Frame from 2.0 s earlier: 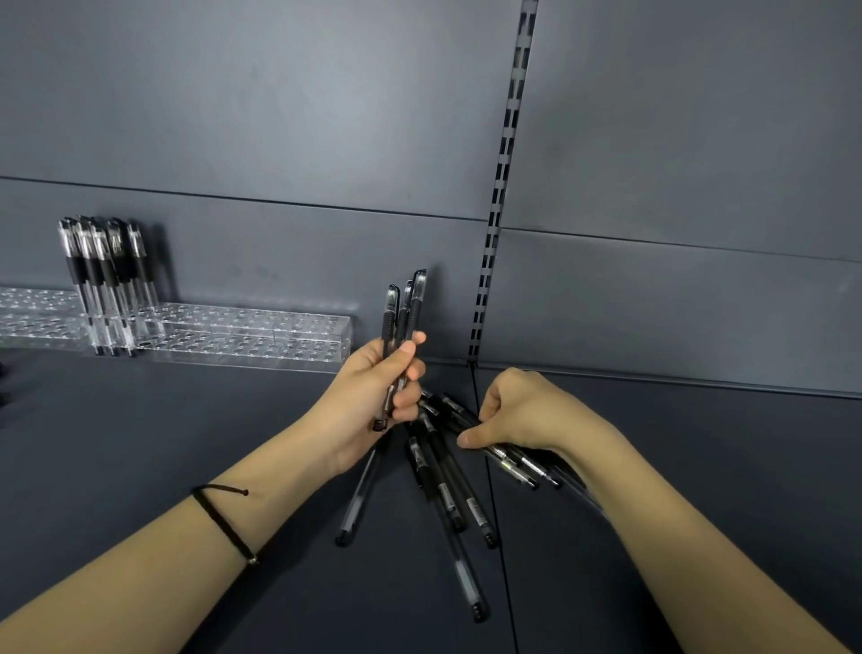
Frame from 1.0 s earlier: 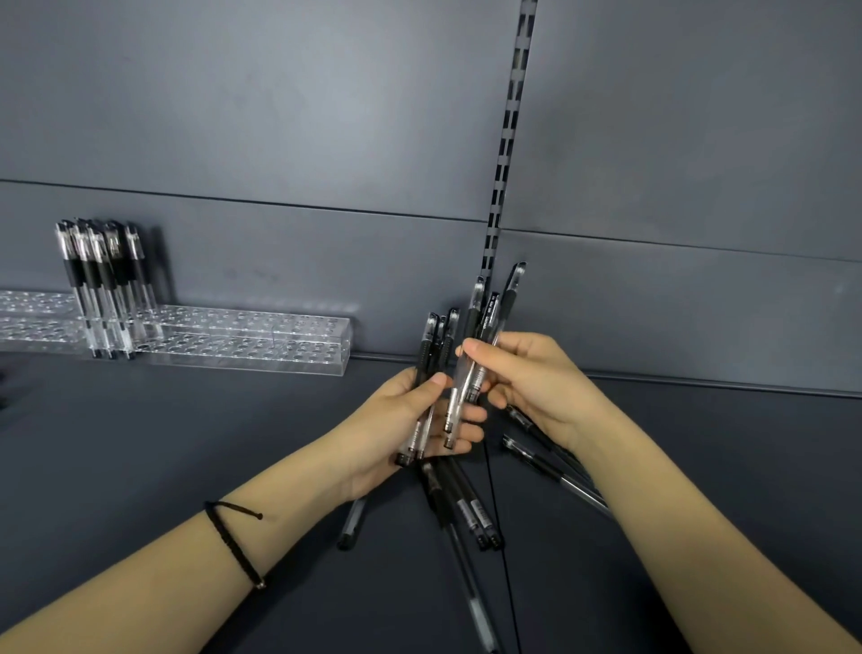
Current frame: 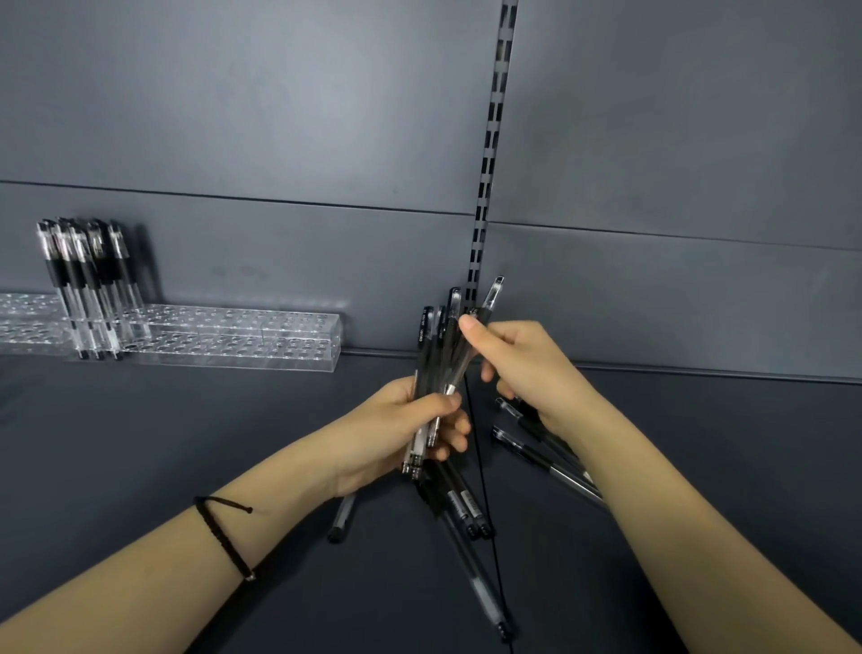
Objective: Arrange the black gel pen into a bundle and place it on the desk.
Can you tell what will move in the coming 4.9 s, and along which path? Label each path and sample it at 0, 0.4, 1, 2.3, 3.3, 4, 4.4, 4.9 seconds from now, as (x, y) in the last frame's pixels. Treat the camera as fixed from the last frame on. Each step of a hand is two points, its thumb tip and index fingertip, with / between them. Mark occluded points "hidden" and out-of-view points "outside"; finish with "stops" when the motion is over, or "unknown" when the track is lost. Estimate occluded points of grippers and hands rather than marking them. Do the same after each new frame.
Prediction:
bundle of black gel pens: (431, 382) (421, 372) (427, 375) (433, 369) (419, 366) (515, 343) (535, 371) (527, 374)
black gel pen: (467, 351) (445, 335) (451, 354) hidden hidden hidden hidden hidden
black gel pen: (555, 471) (555, 471) (555, 471) (555, 471) (572, 462) hidden hidden hidden
left hand: (466, 400)/(467, 407) (453, 358)/(444, 399) (455, 381)/(467, 386) (479, 404)/(451, 392) (462, 372)/(449, 389) (559, 378)/(545, 364) (574, 420)/(564, 393) (570, 416)/(562, 404)
right hand: (463, 311)/(472, 364) (487, 334)/(487, 358) (496, 431)/(506, 399) (504, 321)/(506, 353) (500, 420)/(537, 412) (521, 292)/(537, 278) (521, 289)/(514, 266) (564, 258)/(529, 257)

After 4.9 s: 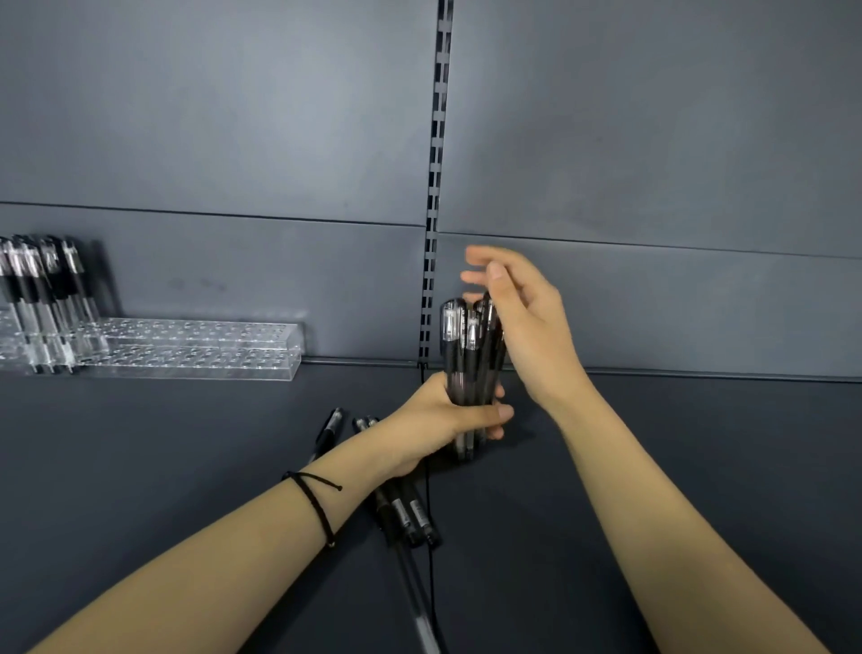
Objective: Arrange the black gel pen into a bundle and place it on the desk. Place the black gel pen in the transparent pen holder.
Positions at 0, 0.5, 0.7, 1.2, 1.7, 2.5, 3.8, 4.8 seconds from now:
bundle of black gel pens: (470, 375) (430, 323) (326, 327) (1, 352) outside outside outside outside
black gel pen: hidden hidden hidden (39, 338) outside (85, 251) hidden hidden
left hand: (510, 413)/(503, 402) (466, 339)/(462, 335) (369, 345)/(373, 338) (21, 371)/(76, 358) outside outside/(7, 319) outside/(6, 316) outside/(6, 333)
right hand: (493, 264)/(461, 263) (480, 247)/(461, 241) (358, 288)/(359, 268) (20, 320)/(38, 309) outside (92, 251)/(80, 247) (34, 234)/(21, 228) outside

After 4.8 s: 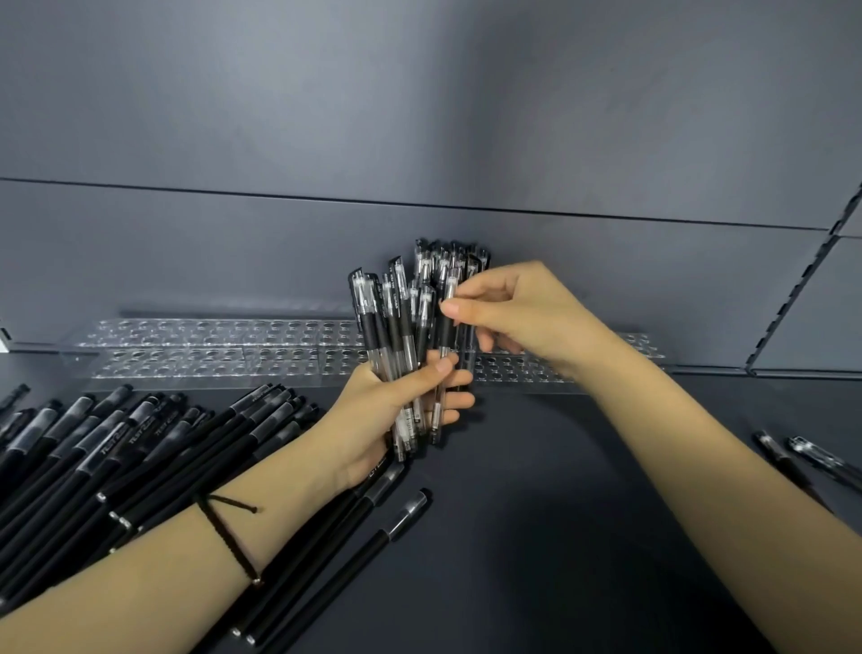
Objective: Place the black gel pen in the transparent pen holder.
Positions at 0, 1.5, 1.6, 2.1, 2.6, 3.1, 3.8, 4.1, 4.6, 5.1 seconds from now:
bundle of black gel pens: (397, 361) (401, 359) (399, 358) (401, 361) (415, 368) (411, 370) stops
black gel pen: (444, 348) (491, 305) (493, 299) (493, 299) (493, 299) hidden hidden hidden hidden hidden
black gel pen: hidden (445, 347) (447, 342) (441, 356) (514, 270) (490, 307) hidden hidden hidden hidden
black gel pen: hidden hidden hidden hidden (440, 335) (440, 339) (457, 337) (532, 259) (502, 300) hidden
left hand: (451, 360)/(460, 356) (445, 360)/(451, 358) (441, 355)/(451, 352) (442, 351)/(461, 348) (453, 348)/(433, 383) (451, 358)/(461, 371) (444, 354)/(460, 364) (438, 352)/(448, 370) (441, 354)/(449, 371) (448, 352)/(451, 352)
right hand: (444, 302)/(444, 306) (507, 271)/(497, 252) (533, 251)/(515, 241) (449, 304)/(444, 305) (530, 225)/(537, 220) (496, 263)/(504, 273) (474, 263)/(474, 272) (559, 196)/(567, 203) (506, 244)/(520, 222) (462, 261)/(474, 288)

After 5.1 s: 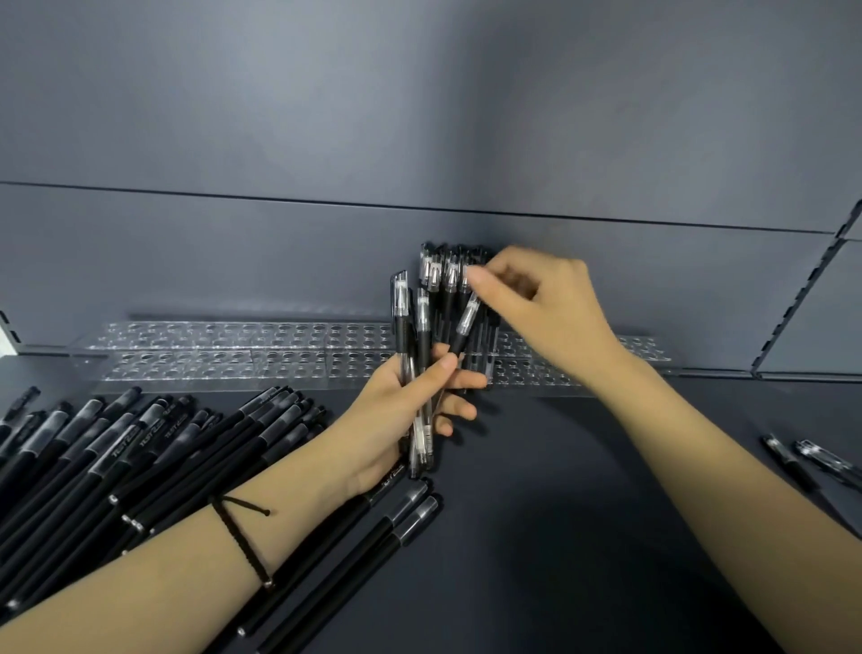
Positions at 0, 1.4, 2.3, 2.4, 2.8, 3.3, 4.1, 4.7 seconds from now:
black gel pen: (453, 356) (514, 308) (514, 308) (514, 308) (514, 308) hidden hidden hidden
black gel pen: hidden hidden (543, 276) (547, 271) (534, 278) (513, 311) hidden hidden
black gel pen: hidden hidden hidden hidden hidden hidden (473, 297) (526, 277)
left hand: (456, 356)/(459, 355) (452, 351)/(464, 355) (452, 356)/(456, 365) (450, 357)/(454, 370) (445, 355)/(455, 369) (447, 350)/(461, 371) (433, 338)/(463, 346) (438, 342)/(464, 349)
right hand: (470, 265)/(481, 292) (550, 249)/(532, 236) (574, 199)/(570, 199) (575, 203)/(573, 202) (553, 219)/(554, 213) (518, 250)/(521, 266) (497, 249)/(496, 245) (540, 237)/(542, 207)

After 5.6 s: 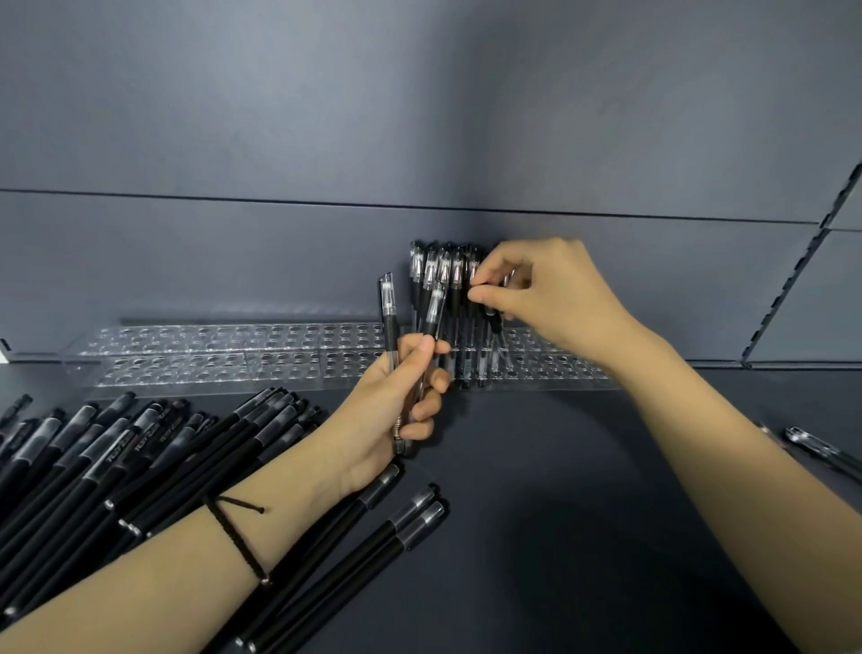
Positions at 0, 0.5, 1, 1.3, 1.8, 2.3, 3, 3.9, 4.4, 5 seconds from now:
black gel pen: (426, 348) (430, 348) (433, 350) (434, 350) (452, 332) (551, 254) (526, 282) hidden hidden hidden
black gel pen: hidden hidden hidden hidden hidden (416, 372) (424, 373) (438, 369) (544, 249) (522, 299)
left hand: (436, 340)/(452, 352) (438, 342)/(455, 355) (441, 343)/(458, 356) (438, 340)/(467, 345) (445, 347)/(474, 343) (423, 326)/(461, 358) (435, 337)/(468, 358) (446, 350)/(472, 376) (486, 437)/(476, 418) (479, 428)/(481, 397)
right hand: (467, 291)/(473, 288) (485, 256)/(489, 258) (503, 242)/(510, 249) (505, 244)/(503, 255) (471, 267)/(469, 268) (572, 202)/(571, 197) (541, 232)/(543, 224) (457, 278)/(450, 288) (576, 186)/(595, 175) (522, 249)/(533, 247)

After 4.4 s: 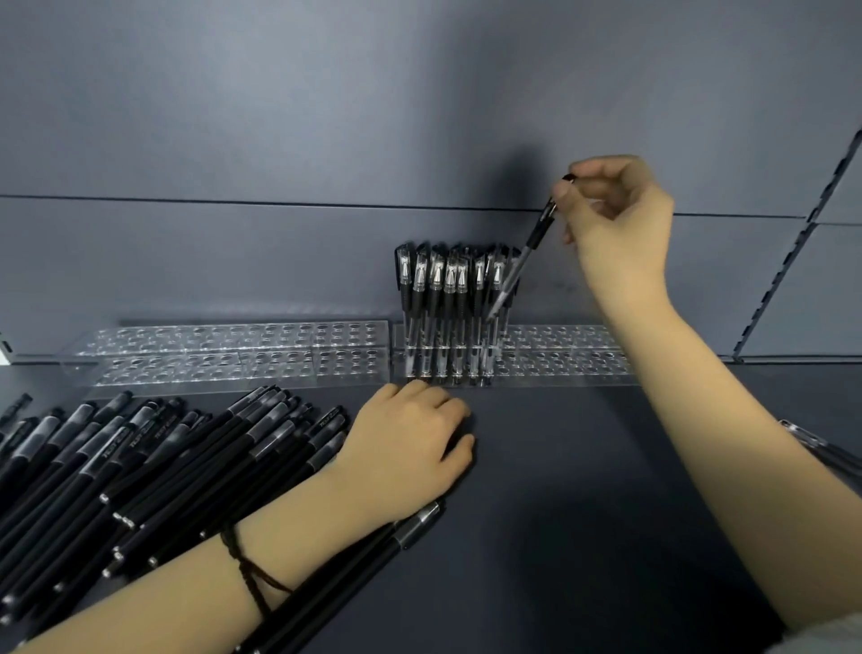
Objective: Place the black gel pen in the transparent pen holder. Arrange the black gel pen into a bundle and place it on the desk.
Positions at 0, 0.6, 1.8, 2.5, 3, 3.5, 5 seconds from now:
black gel pen: (529, 247) (511, 297) hidden hidden hidden hidden hidden
black gel pen: hidden hidden hidden (860, 461) outside (846, 391) (714, 368)
black gel pen: hidden hidden hidden (807, 451) (807, 451) (807, 451) (644, 358)
black gel pen: hidden hidden hidden outside outside outside (851, 507)
left hand: (474, 432)/(467, 414) (468, 424)/(472, 394) (684, 462)/(653, 441) (805, 410)/(763, 393) (753, 370)/(759, 373) (858, 387)/outside (697, 336)/(735, 340)
right hand: (559, 185)/(577, 174) (510, 248)/(521, 246) (741, 455)/(730, 434) (813, 450)/(795, 424) (824, 434)/(823, 435) (847, 339)/(832, 353) (788, 436)/(810, 452)

